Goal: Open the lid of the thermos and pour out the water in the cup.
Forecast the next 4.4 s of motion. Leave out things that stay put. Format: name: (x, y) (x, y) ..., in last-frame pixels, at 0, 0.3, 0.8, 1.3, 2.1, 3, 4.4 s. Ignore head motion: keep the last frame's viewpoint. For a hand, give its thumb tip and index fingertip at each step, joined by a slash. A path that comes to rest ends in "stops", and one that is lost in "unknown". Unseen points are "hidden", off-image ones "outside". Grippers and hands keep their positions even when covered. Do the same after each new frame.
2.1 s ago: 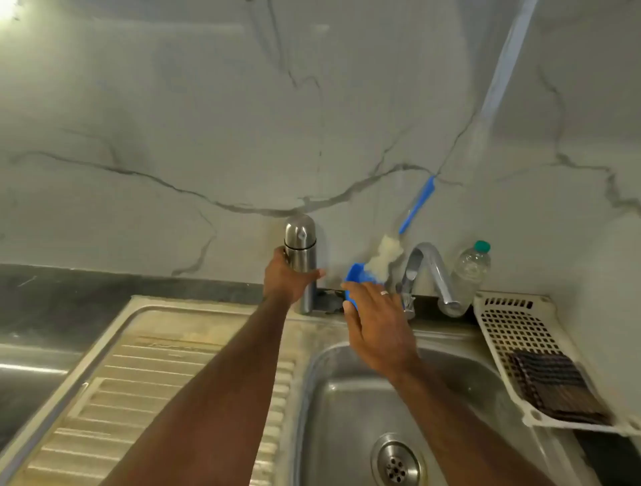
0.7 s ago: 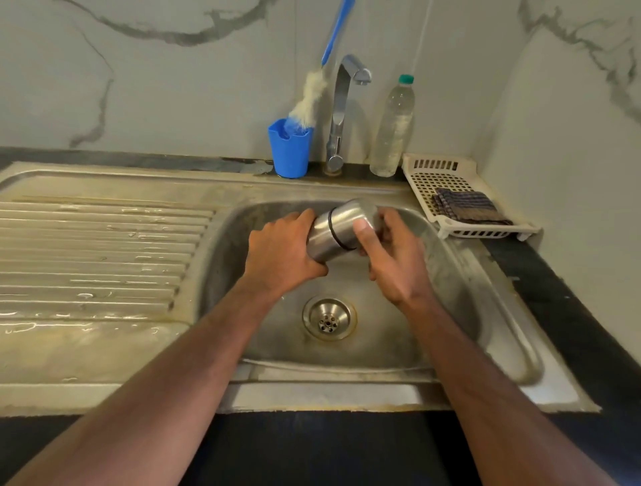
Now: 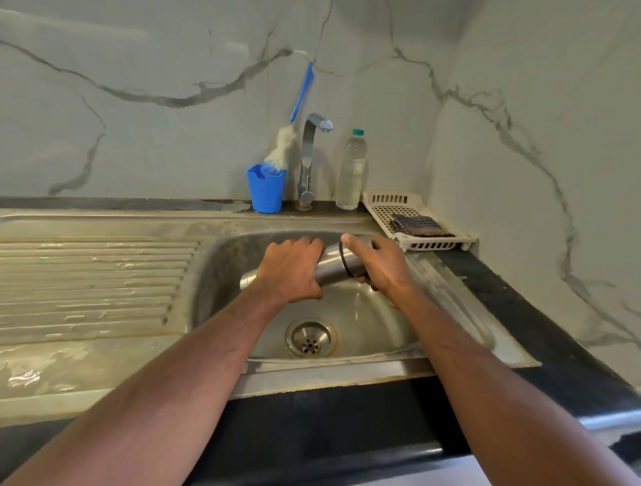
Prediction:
stainless steel thermos body: (293, 274) (293, 270) (290, 268) (295, 275) (295, 285) (308, 290) (342, 283)
steel thermos cup lid: (361, 257) (357, 250) (353, 250) (356, 255) (349, 256) (357, 250) (462, 255)
left hand: (325, 290)/(319, 251) (326, 285)/(318, 247) (323, 285)/(318, 246) (323, 295)/(319, 259) (321, 298)/(314, 263) (340, 299)/(326, 266) (372, 293)/(352, 254)
right hand: (345, 234)/(352, 249) (344, 231)/(355, 247) (340, 230)/(350, 246) (343, 242)/(349, 250) (363, 268)/(352, 236) (337, 247)/(372, 225) (439, 266)/(471, 249)

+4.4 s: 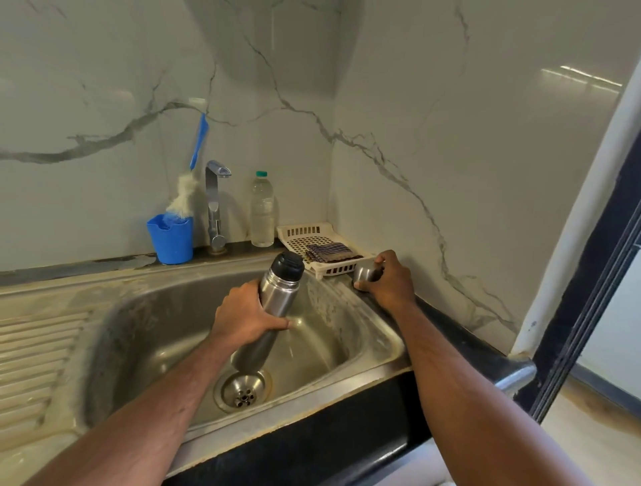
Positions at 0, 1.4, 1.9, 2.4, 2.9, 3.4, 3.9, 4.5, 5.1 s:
stainless steel thermos body: (264, 322) (236, 333) (238, 331) (240, 333) (239, 335) (242, 335) (252, 332) (268, 334) (260, 336)
black thermos stopper: (287, 267) (275, 279) (275, 276) (284, 282) (282, 280) (286, 286) (297, 277) (386, 279) (381, 281)
left hand: (294, 326)/(270, 290) (268, 334)/(252, 302) (269, 329)/(253, 297) (271, 335)/(256, 302) (271, 335)/(251, 305) (270, 339)/(254, 306) (285, 335)/(265, 304) (296, 337)/(274, 303) (288, 339)/(267, 303)
right hand: (353, 286)/(375, 266) (288, 300)/(283, 252) (281, 285)/(292, 252) (281, 296)/(290, 262) (284, 290)/(289, 272) (284, 291)/(286, 276) (296, 290)/(305, 268) (375, 289)/(382, 268) (375, 289)/(379, 265)

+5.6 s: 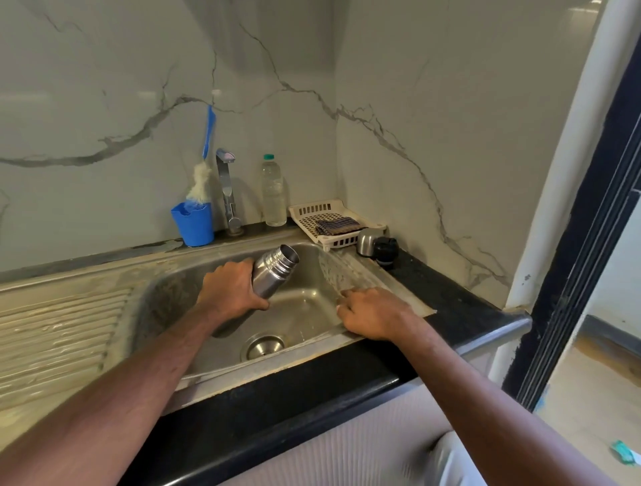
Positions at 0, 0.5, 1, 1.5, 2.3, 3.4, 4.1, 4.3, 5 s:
stainless steel thermos body: (245, 294) (179, 279) (147, 298) (158, 296) (167, 289) (162, 284) (164, 286) (164, 284) (182, 283)
left hand: (274, 303)/(257, 268) (211, 295)/(187, 259) (175, 317)/(159, 278) (185, 313)/(176, 273) (187, 305)/(182, 268) (182, 304)/(176, 264) (182, 302)/(180, 263) (183, 301)/(180, 262) (198, 299)/(197, 264)
right hand: (337, 307)/(340, 304) (330, 332)/(327, 325) (329, 348)/(323, 324) (328, 348)/(323, 327) (328, 349)/(325, 328) (330, 353)/(327, 315) stops

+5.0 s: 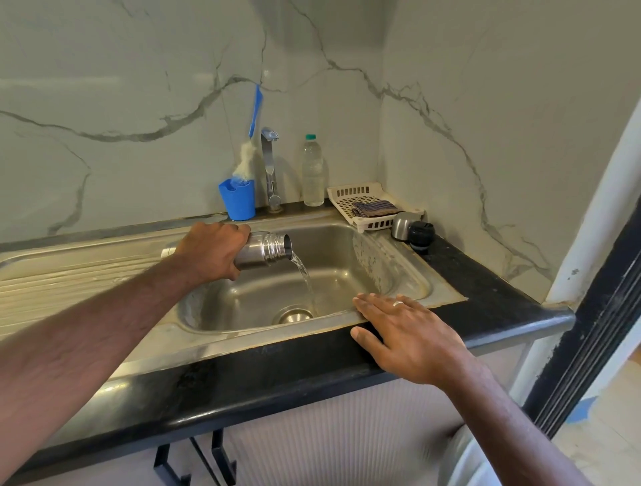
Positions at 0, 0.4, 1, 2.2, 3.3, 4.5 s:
stainless steel thermos body: (225, 251) (234, 255) (245, 260) (243, 263) stops
left hand: (239, 266)/(239, 235) (247, 268)/(247, 238) (254, 276)/(256, 246) (246, 290)/(249, 257) (249, 294)/(256, 261) (248, 293)/(259, 261)

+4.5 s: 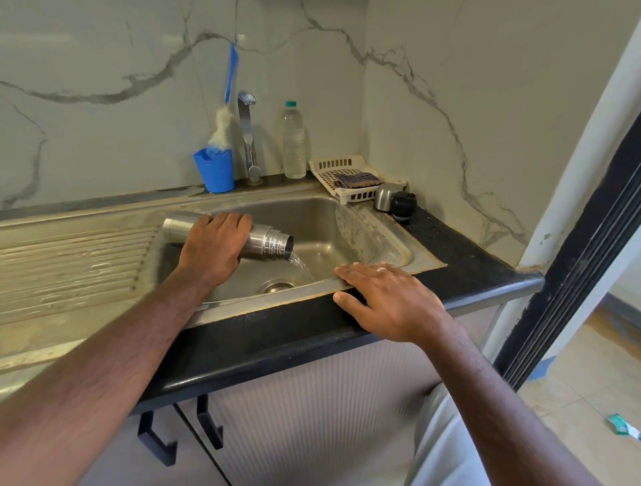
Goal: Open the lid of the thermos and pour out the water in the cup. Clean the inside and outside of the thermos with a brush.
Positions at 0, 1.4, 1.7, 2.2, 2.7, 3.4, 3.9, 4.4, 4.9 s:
stainless steel thermos body: (226, 236) (226, 231) (225, 230) (222, 222) (226, 218) (234, 222) (240, 228) (193, 194) (122, 186)
left hand: (229, 265)/(239, 232) (229, 261)/(242, 227) (227, 261)/(241, 225) (225, 253)/(245, 216) (228, 252)/(260, 216) (235, 255)/(263, 216) (265, 239)/(246, 194) (223, 197)/(182, 159) (141, 200)/(134, 158)
right hand: (336, 291)/(337, 265) (337, 291)/(336, 266) (337, 291)/(336, 266) (337, 291)/(336, 265) (337, 290)/(336, 265) (334, 290)/(335, 269) (298, 264)/(296, 237) (245, 219)/(238, 191) (227, 85)/(219, 85)

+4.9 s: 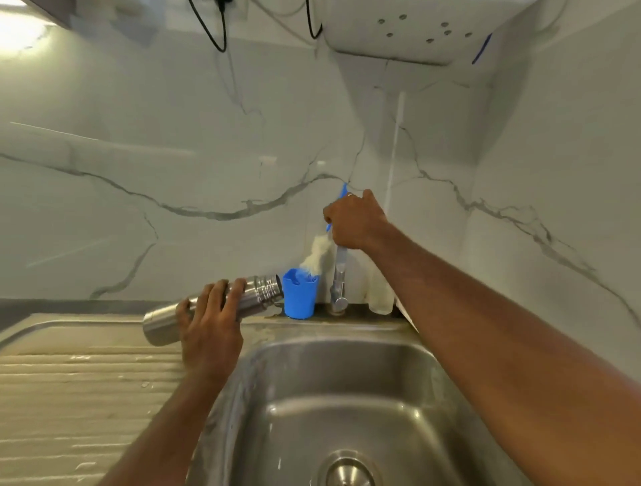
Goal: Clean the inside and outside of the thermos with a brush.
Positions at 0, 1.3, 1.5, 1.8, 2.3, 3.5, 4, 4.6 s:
stainless steel thermos body: (211, 310) (221, 315) (222, 316) (219, 319) (227, 321) (217, 331) (223, 331) (224, 332)
blue and white bottle brush: (325, 234) (315, 232) (317, 226) (348, 199) (383, 211) (358, 320) (355, 331) (351, 341)
left hand: (224, 326)/(233, 283) (236, 330)/(241, 287) (236, 332)/(242, 289) (233, 338)/(245, 293) (252, 338)/(244, 288) (240, 362)/(252, 310) (245, 357)/(261, 311) (247, 359)/(266, 315)
right hand: (343, 224)/(333, 222) (322, 212)/(318, 210) (324, 209)/(321, 204) (362, 178)/(364, 172) (419, 196)/(411, 194) (379, 313)/(376, 318) (387, 324)/(379, 332) (413, 333)/(419, 349)

